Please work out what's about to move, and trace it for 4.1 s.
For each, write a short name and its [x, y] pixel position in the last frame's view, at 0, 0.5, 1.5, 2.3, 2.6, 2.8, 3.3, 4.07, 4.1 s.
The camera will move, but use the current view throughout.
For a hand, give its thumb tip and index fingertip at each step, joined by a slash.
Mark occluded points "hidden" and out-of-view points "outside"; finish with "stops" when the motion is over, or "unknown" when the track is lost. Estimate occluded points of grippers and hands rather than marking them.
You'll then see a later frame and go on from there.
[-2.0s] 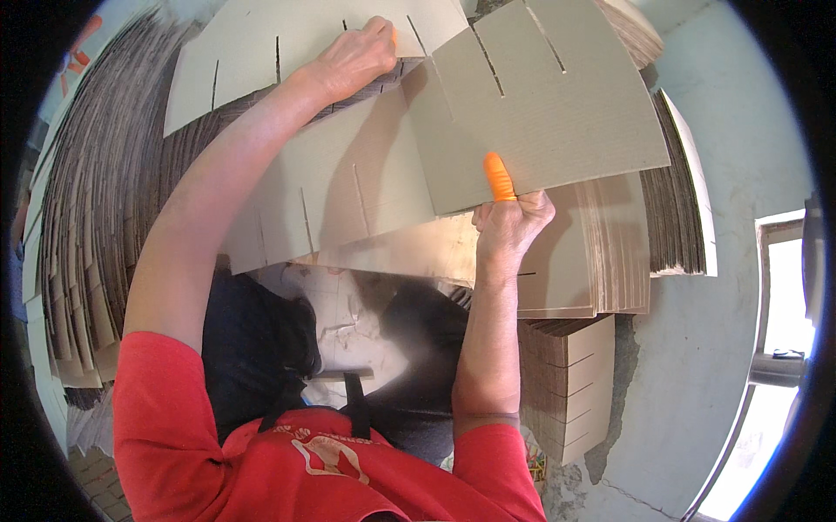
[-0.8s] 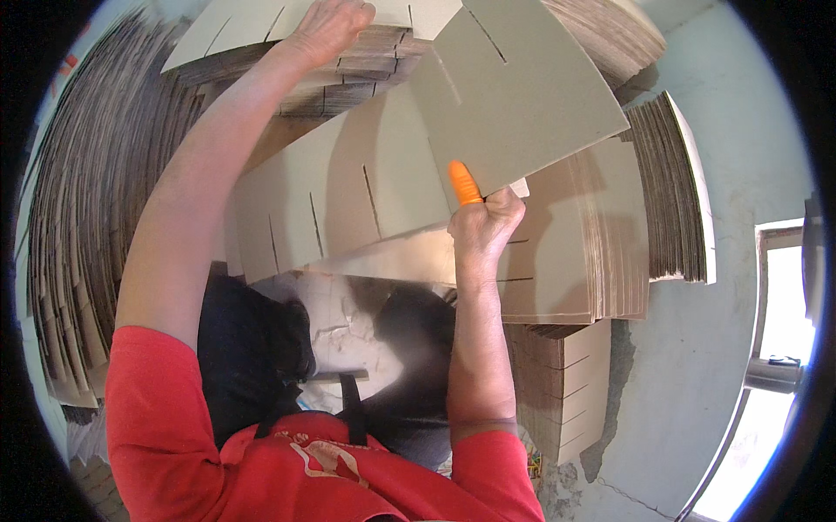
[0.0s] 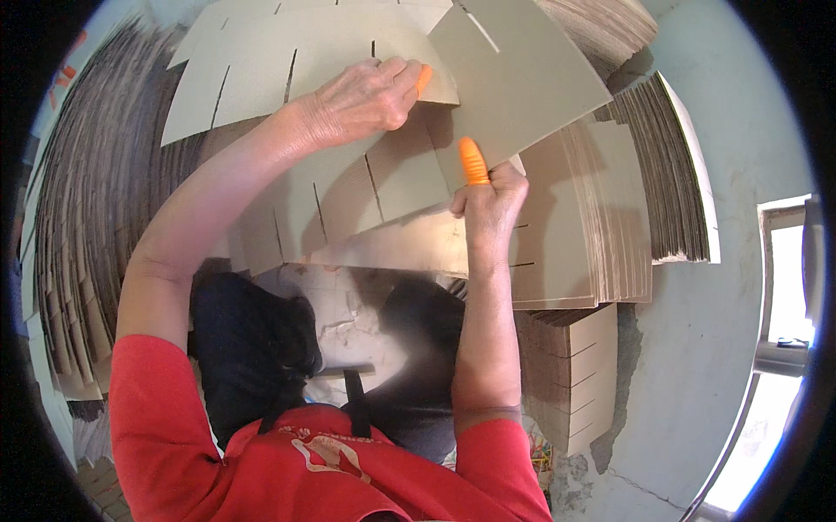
short slotted cardboard sheet: [512, 78] [493, 95] [476, 89] [447, 82] [458, 173] [451, 164] [445, 171] [424, 181] [422, 181]
long slotted cardboard strip: hidden hidden hidden hidden [323, 250] [318, 210] [349, 212] [348, 247] [347, 248]
long slotted cardboard strip: [340, 196] hidden hidden hidden [326, 209] [312, 162] [343, 161] [320, 180] [320, 180]
long slotted cardboard strip: [307, 65] [357, 173] [334, 176] [322, 176] [318, 176] [305, 141] [332, 138] [301, 147] [301, 147]
long slotted cardboard strip: hidden [308, 12] [293, 38] [314, 148] [307, 135] [289, 120] [311, 114] [290, 121] [290, 121]
short slotted cardboard sheet: hidden hidden hidden hidden hidden [547, 212] [542, 208] [614, 139] [596, 141]
left hand: [383, 101]/[404, 80] [418, 90]/[405, 48] [369, 37]/[383, 20] [379, 200]/[370, 122] [286, 190]/[263, 126] [279, 189]/[248, 123] [325, 171]/[298, 103] [324, 216]/[322, 207] [325, 216]/[323, 206]
right hand: [473, 171]/[473, 160] [493, 189]/[477, 166] [473, 166]/[466, 164] [458, 145]/[469, 69] [424, 90]/[422, 79] [440, 98]/[441, 61] [550, 256]/[589, 229] [648, 199]/[682, 165] [652, 191]/[688, 151]

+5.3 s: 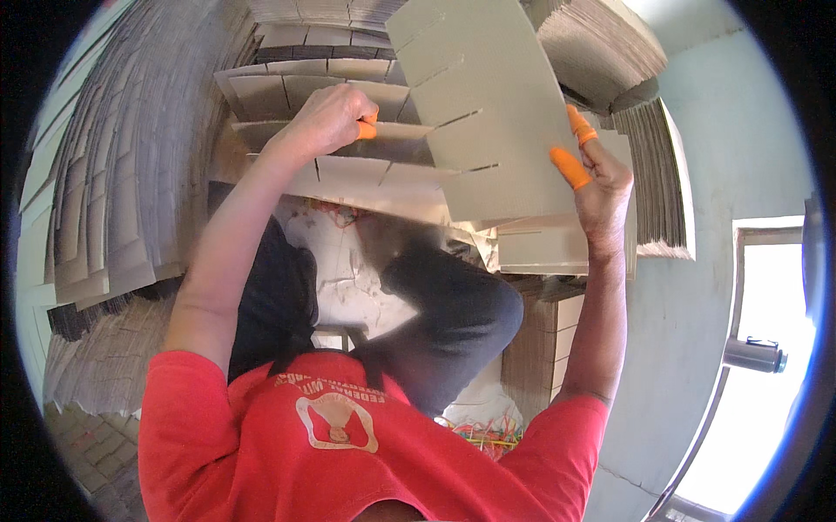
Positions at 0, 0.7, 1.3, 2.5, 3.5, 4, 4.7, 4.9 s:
long slotted cardboard strip: [359, 183] [359, 183] [359, 183] [359, 183] [368, 188] [369, 187] [373, 186] [399, 184]
long slotted cardboard strip: [320, 68] [320, 64] [285, 66] stops
short slotted cardboard sheet: [490, 111] [446, 101] [443, 114] [451, 138] stops
short slotted cardboard sheet: [542, 245] [542, 245] [542, 245] [579, 175] [431, 99] [382, 112] [360, 115] [369, 123]
left hand: [362, 120]/[354, 121] [350, 64]/[349, 59] [382, 61]/[383, 42] [307, 145]/[302, 114] [353, 169]/[354, 159] [354, 168]/[359, 160] [356, 168]/[356, 155] [351, 170]/[355, 136]
right hand: [548, 156]/[567, 110] [504, 150]/[500, 113] [493, 155]/[478, 92] [608, 219]/[622, 214] [508, 98]/[509, 35] [427, 131]/[410, 81] [400, 169]/[399, 130] [499, 143]/[525, 115]

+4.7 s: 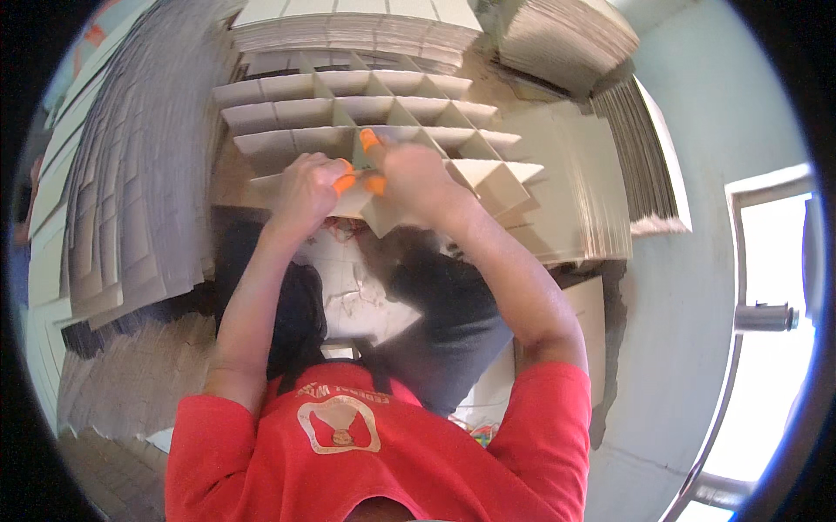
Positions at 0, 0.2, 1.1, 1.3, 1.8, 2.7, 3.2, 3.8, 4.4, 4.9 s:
short slotted cardboard sheet: [477, 144] [471, 147] [430, 176] [427, 175] hidden hidden hidden hidden hidden hidden
long slotted cardboard strip: [366, 196] [392, 190] [319, 199] [317, 199] [336, 203] [310, 203] [309, 203] [306, 198] [305, 196] [357, 182]
short slotted cardboard sheet: [555, 183] [555, 183] [557, 180] [562, 172] [620, 118] [340, 85] [326, 92] [307, 115] [306, 131] [290, 118]
left hand: [348, 180]/[347, 168] [343, 182]/[343, 150] [304, 197]/[273, 164] [303, 197]/[273, 164] [304, 183]/[278, 146] [291, 182]/[290, 175] [296, 180]/[292, 172] [298, 179]/[293, 169] [298, 179]/[294, 168] [313, 173]/[314, 115]
right hand: [390, 177]/[384, 140] [480, 142]/[500, 112] [575, 207]/[598, 200] [581, 207]/[594, 208] [647, 176]/[659, 171] [409, 97]/[409, 46] [386, 104]/[378, 57] [348, 140]/[336, 109] [339, 160]/[318, 124] [417, 123]/[430, 97]

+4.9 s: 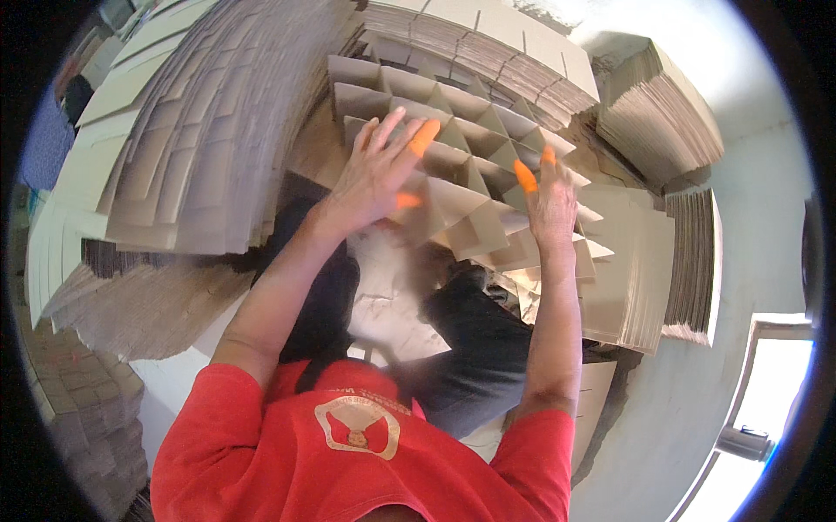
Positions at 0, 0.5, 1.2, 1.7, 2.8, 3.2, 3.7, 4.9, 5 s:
long slotted cardboard strip: [451, 209] [461, 186] outside outside hidden hidden hidden hidden hidden
short slotted cardboard sheet: [614, 261] [614, 261] [614, 261] [614, 261] [620, 256] [708, 212] [647, 157] [653, 163] [654, 165]
long slotted cardboard strip: hidden [492, 27] [492, 27] [492, 27] [492, 27] [492, 27] [488, 24] [477, 55] [477, 66]
left hand: [406, 181]/[431, 127] [434, 137]/[459, 121] [589, 33]/[593, 42] outside [458, 147]/[454, 138] [467, 149]/[478, 128] [514, 61]/[525, 47] [513, 108]/[528, 100] [511, 121]/[526, 112]
right hand: [518, 170]/[537, 149] [511, 202]/[543, 175] [641, 243]/[683, 244] [610, 307]/[627, 297] [627, 281]/[638, 283] [667, 251]/[669, 250] [615, 211]/[618, 208] [604, 196]/[595, 197] [601, 196]/[592, 197]

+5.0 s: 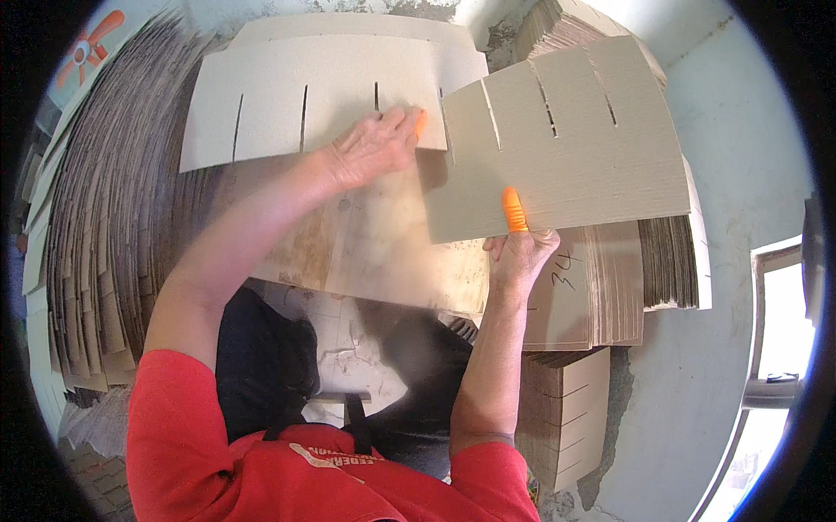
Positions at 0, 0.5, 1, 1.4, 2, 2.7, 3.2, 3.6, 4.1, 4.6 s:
short slotted cardboard sheet: [555, 144] [545, 137] [526, 124] [524, 125] [547, 133] [528, 136] [505, 141] [511, 138] [510, 142] [507, 156]
long slotted cardboard strip: [327, 98] [324, 185] [345, 207] [341, 207] [350, 219] hidden hidden hidden hidden hidden
long slotted cardboard strip: hidden [342, 39] [344, 44] [336, 48] [342, 99] [372, 195] [354, 203] [354, 205] [361, 230] hidden
long slotted cardboard strip: hidden hidden hidden hidden hidden [349, 50] [334, 55] [333, 76] [338, 111] [387, 213]
left hand: [387, 142]/[401, 125] [428, 243]/[432, 204] [377, 67]/[380, 59] [389, 54]/[405, 38] [404, 139]/[420, 123] [423, 104]/[416, 75] [381, 62]/[397, 48] [382, 82]/[408, 64] [394, 148]/[413, 131] [436, 153]/[427, 110]
right hand: [516, 195]/[504, 200] [485, 214]/[484, 196] [474, 217]/[463, 198] [471, 214]/[466, 199] [483, 212]/[477, 200] [496, 231]/[483, 205] [483, 229]/[466, 206] [488, 230]/[471, 199] [490, 214]/[484, 198] [496, 226]/[495, 206]

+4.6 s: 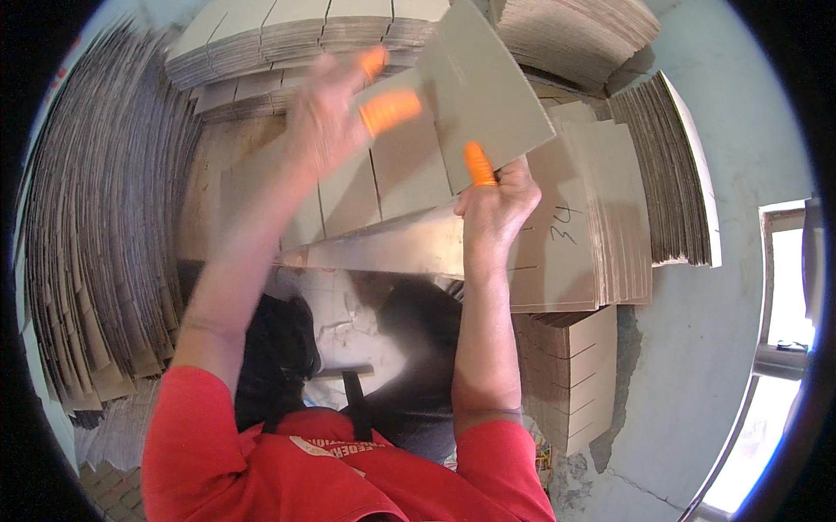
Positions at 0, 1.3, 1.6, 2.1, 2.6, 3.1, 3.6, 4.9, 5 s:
short slotted cardboard sheet: [483, 98] [477, 94] [470, 80] [437, 91] [462, 167] [425, 173] [435, 175] hidden hidden
long slotted cardboard strip: hidden hidden hidden hidden [344, 257] [319, 255] [353, 250] [320, 270] [319, 272]
long slotted cardboard strip: hidden hidden hidden hidden [340, 219] [302, 218] [330, 205] [267, 224] [267, 224]
long slotted cardboard strip: [353, 176] [349, 181] [342, 200] [345, 183] [347, 173] [291, 176] [321, 164] [251, 182] [251, 182]
long slotted cardboard strip: [300, 13] [301, 49] [288, 75] [333, 132] [343, 147] [275, 144] [309, 130] [236, 151] [236, 151]
slotted cardboard sheet marked 34: [549, 222] [549, 222] [549, 222] [549, 222] [549, 222] [549, 222] [549, 222] [428, 186] [427, 187]
left hand: [402, 104]/[387, 59] [373, 59]/[388, 39] [353, 79]/[381, 52] [366, 206]/[371, 107] [251, 226]/[267, 156] [238, 148]/[246, 131] [251, 137]/[255, 132] [348, 253]/[346, 236] [348, 252]/[345, 238]
right hand: [481, 179]/[478, 157] [466, 151]/[492, 119] [464, 149]/[535, 107] [455, 137]/[465, 59] [434, 96]/[420, 76] [474, 228]/[487, 183] [501, 241]/[507, 192] [557, 187]/[572, 99] [557, 184]/[571, 96]

